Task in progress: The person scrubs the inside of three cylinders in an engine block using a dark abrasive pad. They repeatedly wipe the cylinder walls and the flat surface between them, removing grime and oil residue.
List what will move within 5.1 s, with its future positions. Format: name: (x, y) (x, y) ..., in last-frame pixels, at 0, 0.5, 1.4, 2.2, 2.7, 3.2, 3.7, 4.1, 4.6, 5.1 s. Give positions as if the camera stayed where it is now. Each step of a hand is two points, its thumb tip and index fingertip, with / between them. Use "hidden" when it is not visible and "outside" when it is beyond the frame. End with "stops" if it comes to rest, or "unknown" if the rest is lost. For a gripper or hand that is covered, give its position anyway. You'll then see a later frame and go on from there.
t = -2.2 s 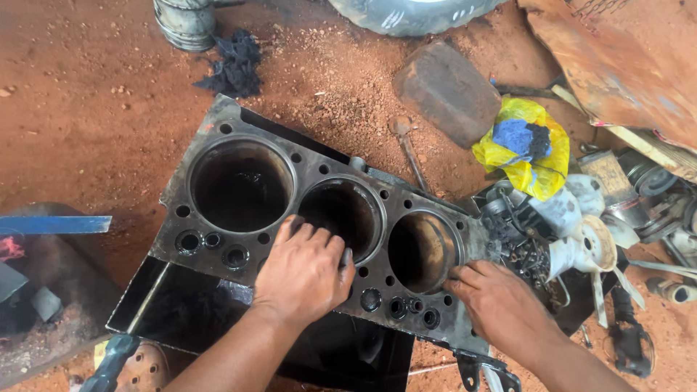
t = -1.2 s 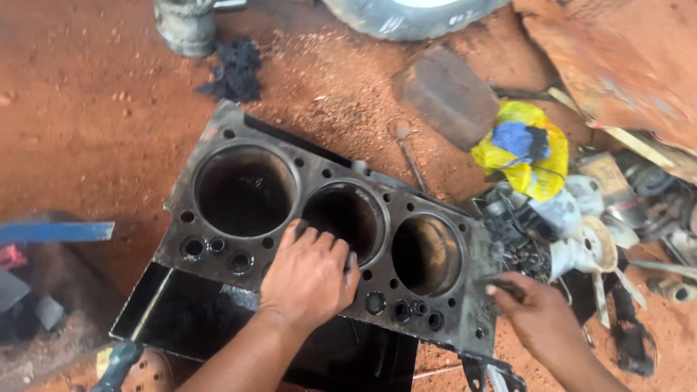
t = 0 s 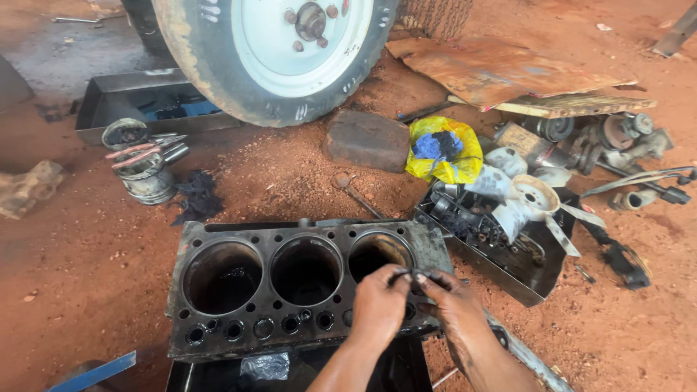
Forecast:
small dark abrasive pad: (412, 275) (411, 276) (408, 282) (407, 258) (400, 248) (402, 250) (405, 253) (411, 263) stops
left hand: (407, 279)/(405, 275) (401, 271)/(407, 270) (409, 289)/(405, 281) (420, 266)/(409, 264) (418, 250)/(404, 251) (413, 259)/(404, 259) (420, 261)/(408, 260) (420, 279)/(411, 273) (417, 272)/(406, 266) (417, 275)/(408, 272)
right hand: (421, 282)/(417, 278) (413, 278)/(414, 269) (459, 283)/(472, 290) (460, 285)/(473, 297) (460, 285)/(473, 294) (459, 284)/(470, 292) (463, 285)/(474, 296) stops

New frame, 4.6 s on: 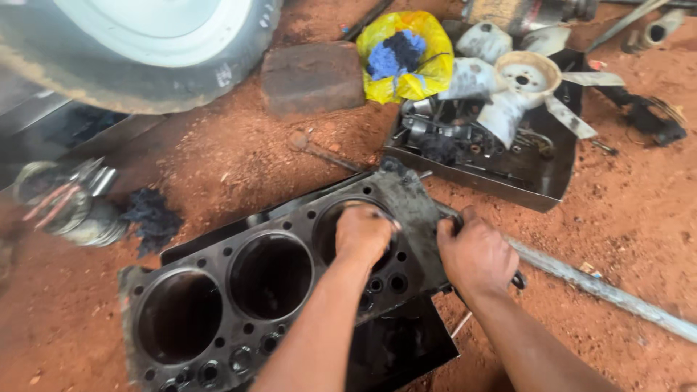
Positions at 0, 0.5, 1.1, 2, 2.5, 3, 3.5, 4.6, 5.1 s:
small dark abrasive pad: (382, 219) (383, 213) (373, 207) (381, 212) (383, 217) (386, 234) (377, 221) (383, 230) (383, 234)
left hand: (395, 225)/(383, 220) (397, 227)/(387, 226) (393, 208)/(381, 210) (398, 223)/(389, 218) (400, 227)/(393, 225) (398, 247)/(391, 241) (393, 222)/(382, 220) (396, 233)/(389, 227) (396, 240)/(389, 236)

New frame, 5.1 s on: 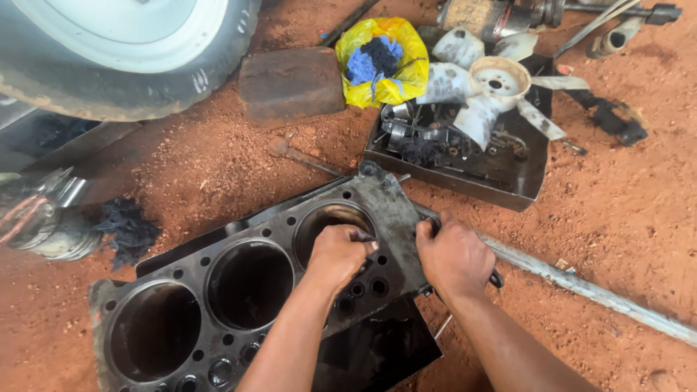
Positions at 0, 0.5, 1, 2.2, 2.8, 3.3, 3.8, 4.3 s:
small dark abrasive pad: (364, 237) (360, 231) (351, 227) (358, 239) (358, 230) (351, 225) (354, 223) (363, 229)
left hand: (376, 243)/(370, 239) (375, 232)/(371, 231) (362, 228)/(364, 229) (373, 238)/(366, 235) (374, 234)/(371, 235) (369, 221)/(362, 225) (368, 219)/(363, 221) (377, 234)/(372, 236)

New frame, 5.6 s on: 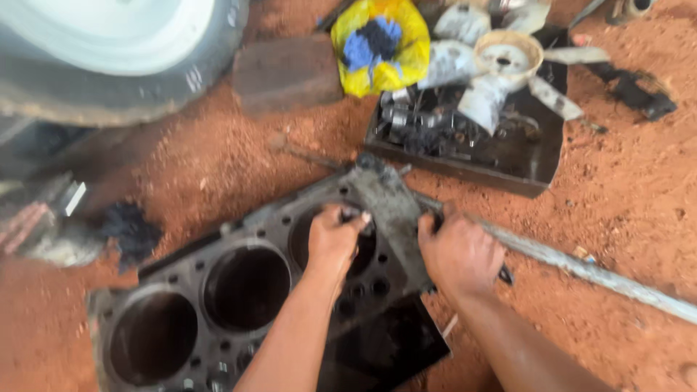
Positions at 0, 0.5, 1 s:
small dark abrasive pad: (351, 216) (317, 229) (76, 284)
left hand: (371, 217)/(362, 220) (330, 245)/(321, 237) (85, 299)/(106, 280)
right hand: (430, 218)/(447, 224) (435, 214)/(453, 219) (424, 174)/(440, 172)

